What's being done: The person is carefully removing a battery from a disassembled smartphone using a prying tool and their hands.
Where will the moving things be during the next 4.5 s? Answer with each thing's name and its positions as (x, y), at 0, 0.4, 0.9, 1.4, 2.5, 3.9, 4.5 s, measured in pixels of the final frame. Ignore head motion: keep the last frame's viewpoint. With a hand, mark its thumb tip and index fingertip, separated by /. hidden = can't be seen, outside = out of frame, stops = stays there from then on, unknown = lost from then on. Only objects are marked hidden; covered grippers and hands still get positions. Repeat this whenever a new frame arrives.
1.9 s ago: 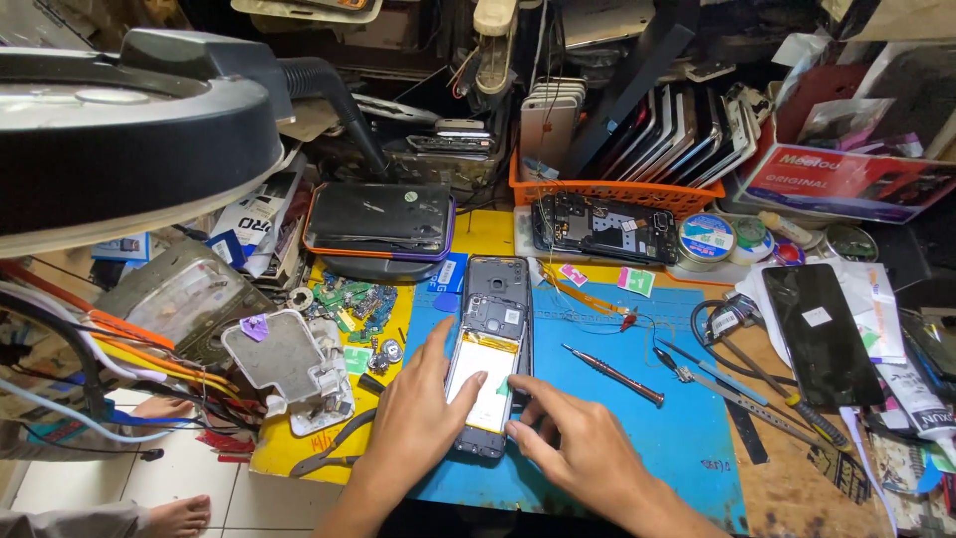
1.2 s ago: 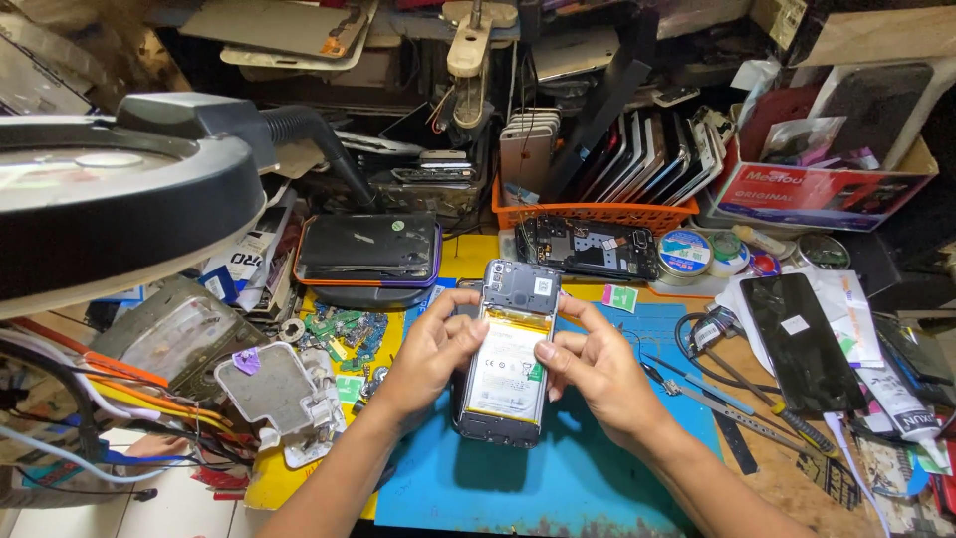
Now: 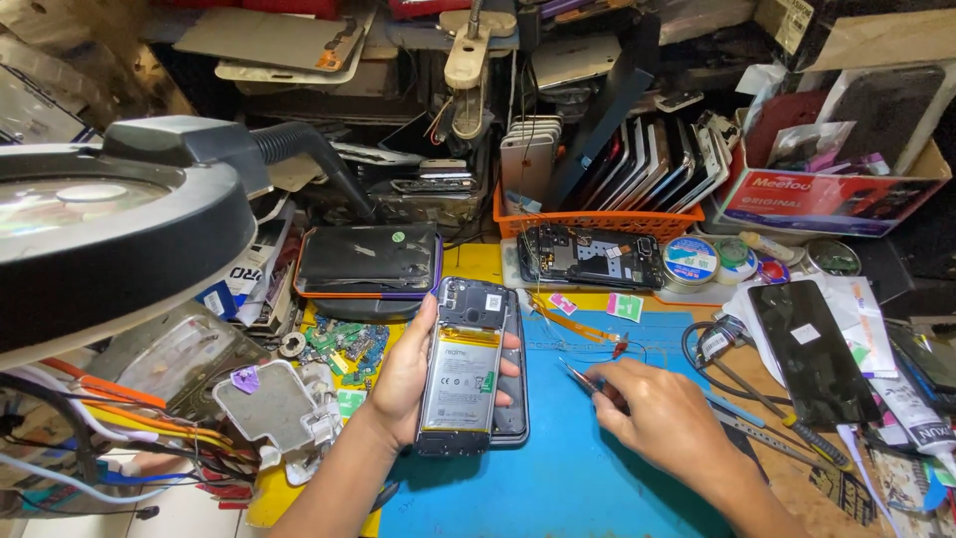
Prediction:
opened smartphone with exposed battery: (463, 368) (429, 392) (424, 409) (426, 416) stops
copper-colored precision screwdriver: (595, 389) (517, 427) (527, 369) (502, 365) (514, 368) stops
small black plastic motherboard cover: (474, 305) (434, 326) (446, 342) (454, 354) (459, 355) stops
left hand: (429, 295)/(507, 315) (393, 323)/(467, 345) (406, 333)/(481, 356) (418, 351)/(479, 402) (433, 347)/(477, 404) (443, 347)/(484, 393) (435, 342)/(491, 353)
right hand: (596, 400)/(590, 379) (506, 444)/(509, 412) (512, 371)/(513, 360) (512, 374)/(519, 373) (492, 376)/(536, 369) (513, 362)/(530, 361) (509, 367)/(526, 363)

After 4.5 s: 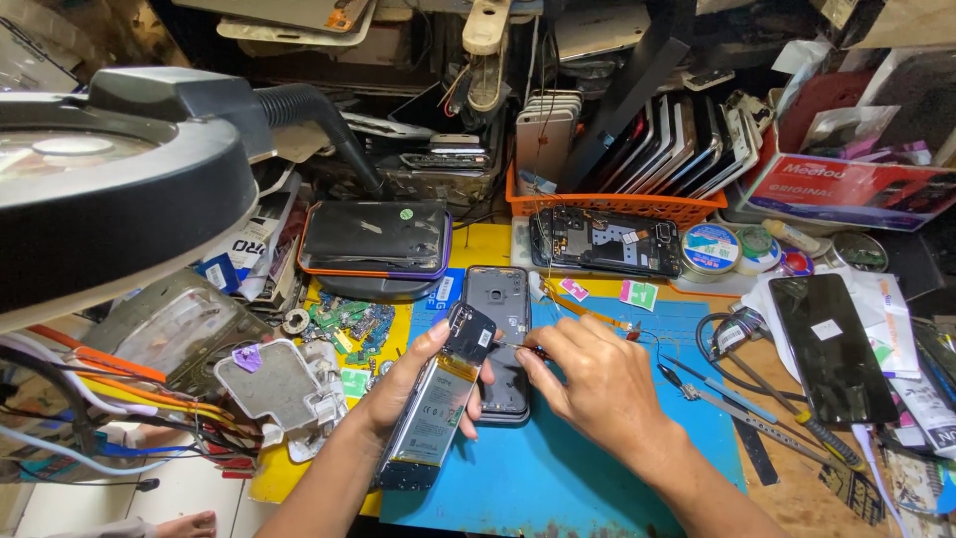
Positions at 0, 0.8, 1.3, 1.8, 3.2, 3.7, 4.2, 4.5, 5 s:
opened smartphone with exposed battery: (438, 399) (438, 400) (435, 396) (453, 385) (486, 374) (485, 376) (484, 375) (490, 378) (492, 382)
copper-colored precision screwdriver: (532, 350) (522, 349) (532, 350) (593, 365) hidden hidden hidden hidden (614, 392)
small black plastic motherboard cover: (471, 333) (471, 336) (467, 332) (476, 319) (518, 310) (517, 314) (520, 305) (548, 290) (582, 289)
left hand: (444, 325)/(501, 338) (450, 327)/(498, 349) (436, 317)/(507, 336) (435, 301)/(518, 360) (489, 302)/(545, 356) (489, 305)/(537, 359) (490, 301)/(546, 348) (491, 304)/(554, 340) (493, 307)/(559, 354)
right hand: (520, 353)/(538, 350) (520, 354)/(533, 346) (532, 357)/(544, 351) (572, 366)/(581, 349) (515, 347)/(536, 304) (521, 342)/(533, 310) (536, 330)/(534, 300) (566, 300)/(554, 278) (566, 298)/(559, 287)

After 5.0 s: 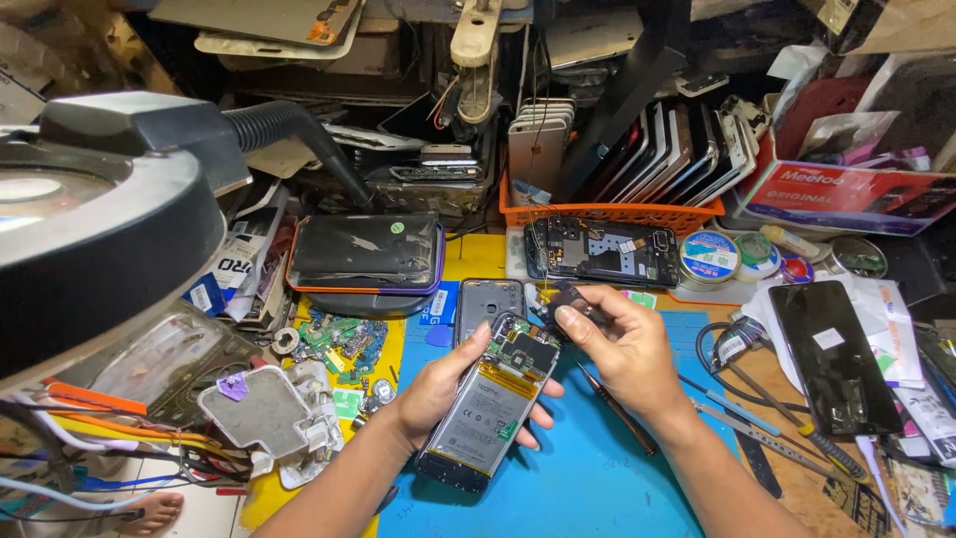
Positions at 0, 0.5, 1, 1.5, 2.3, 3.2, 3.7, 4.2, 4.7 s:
opened smartphone with exposed battery: (488, 403) (478, 377) (482, 377) (483, 379) (478, 373) (476, 372) (475, 379) (481, 386) (480, 387)
copper-colored precision screwdriver: (618, 411) (618, 411) (618, 411) (618, 411) (618, 411) (673, 344) (672, 361) stops
small black plastic motherboard cover: (580, 308) (612, 281) (652, 255) (641, 256) stops
left hand: (488, 326)/(557, 372) (452, 297)/(534, 324) (456, 300)/(535, 334) (457, 299)/(537, 328) (450, 297)/(530, 320) (441, 296)/(525, 320) (460, 303)/(521, 326) (471, 310)/(535, 343) (473, 311)/(534, 347)
right hand: (564, 315)/(556, 302) (624, 268)/(614, 252) (650, 263)/(659, 229) (638, 277)/(650, 241) (531, 319)/(527, 289) (669, 357)/(675, 331) (502, 352)/(492, 336) (508, 359)/(500, 339) (507, 361)/(497, 343)

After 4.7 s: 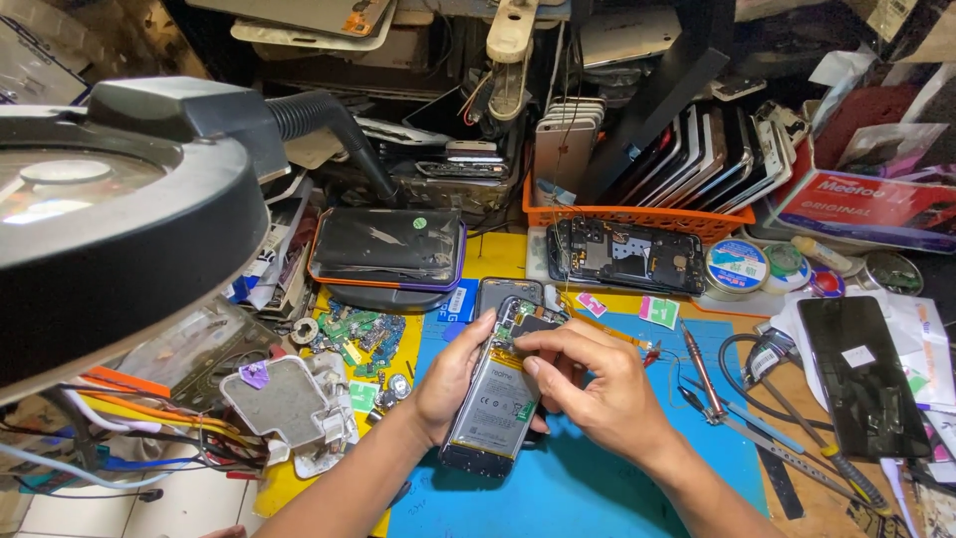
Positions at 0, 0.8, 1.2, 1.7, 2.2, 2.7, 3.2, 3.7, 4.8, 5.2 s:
left hand: (496, 311)/(557, 350) (503, 317)/(557, 352) (507, 321)/(562, 365) (511, 328)/(550, 352) (513, 337)/(522, 357) (515, 336)/(536, 332) (514, 331)/(526, 324) (502, 319)/(546, 372) (513, 329)/(555, 389) (489, 311)/(560, 344)
right hand: (530, 364)/(520, 345) (530, 363)/(520, 347) (535, 363)/(526, 356) (536, 366)/(527, 351) (537, 364)/(527, 353) (534, 363)/(524, 351) (529, 371)/(521, 359) (531, 369)/(527, 353) (533, 364)/(526, 370) (554, 349)/(543, 335)

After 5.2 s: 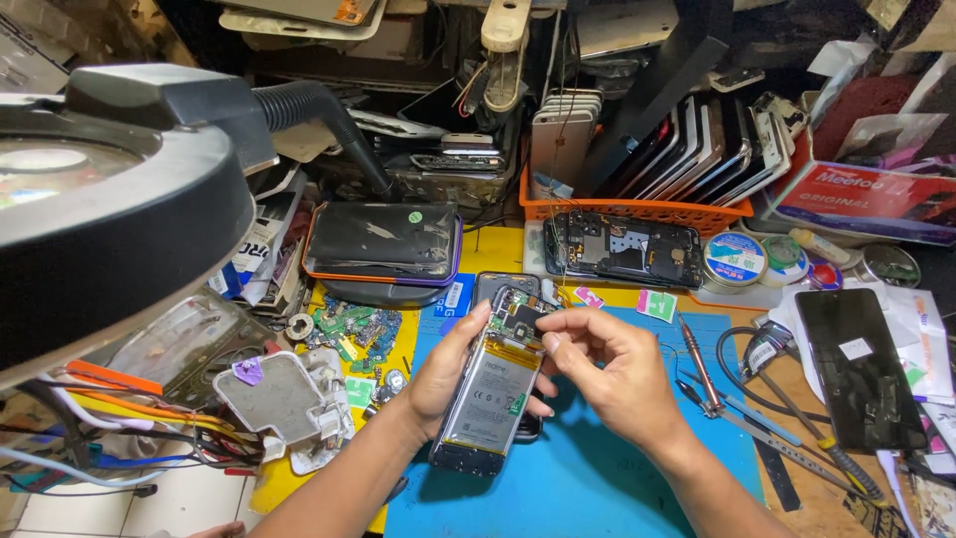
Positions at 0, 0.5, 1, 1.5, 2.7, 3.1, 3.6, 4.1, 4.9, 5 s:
left hand: (485, 304)/(556, 338) (467, 291)/(547, 317) (467, 292)/(539, 314) (472, 291)/(550, 324) (487, 305)/(554, 338) (487, 305)/(553, 338) (491, 306)/(558, 336) (503, 319)/(562, 364) (482, 303)/(539, 308) (490, 309)/(528, 310)
right hand: (550, 343)/(539, 329) (553, 341)/(543, 334) (538, 350)/(533, 333) (546, 356)/(552, 349) (526, 354)/(523, 332) (521, 366)/(516, 332) (535, 346)/(545, 296) (527, 348)/(536, 309) (481, 410)/(505, 329) (488, 395)/(512, 321)

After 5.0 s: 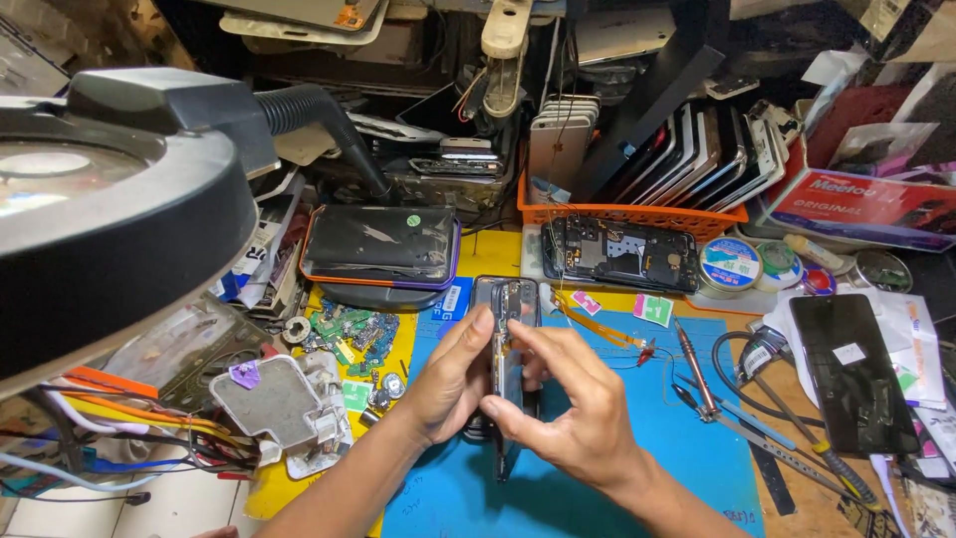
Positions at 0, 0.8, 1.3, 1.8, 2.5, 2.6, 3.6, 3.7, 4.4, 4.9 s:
opened smartphone with exposed battery: (506, 381) (536, 347) (524, 352) (521, 346) (528, 364) (530, 364) (561, 365) (559, 363) stops
copper-colored precision screwdriver: (693, 369) (693, 369) (693, 369) (693, 369) (693, 369) (693, 369) (698, 382) (691, 378) (660, 358) (654, 366)
left hand: (489, 312)/(527, 313) (556, 309)/(537, 285) (545, 324)/(524, 288) (545, 321)/(507, 248) (536, 349)/(518, 334) (536, 348)/(513, 335) (549, 332)/(535, 319) (544, 330)/(531, 322) (540, 330)/(521, 325) (540, 326)/(521, 324)
right hand: (487, 398)/(511, 325) (562, 351)/(549, 309) (550, 363)/(543, 315) (541, 363)/(540, 312) (554, 381)/(528, 329) (557, 379)/(530, 329) (696, 350)/(698, 330) (700, 350)/(692, 339) (628, 362)/(608, 346) (621, 367)/(605, 349)

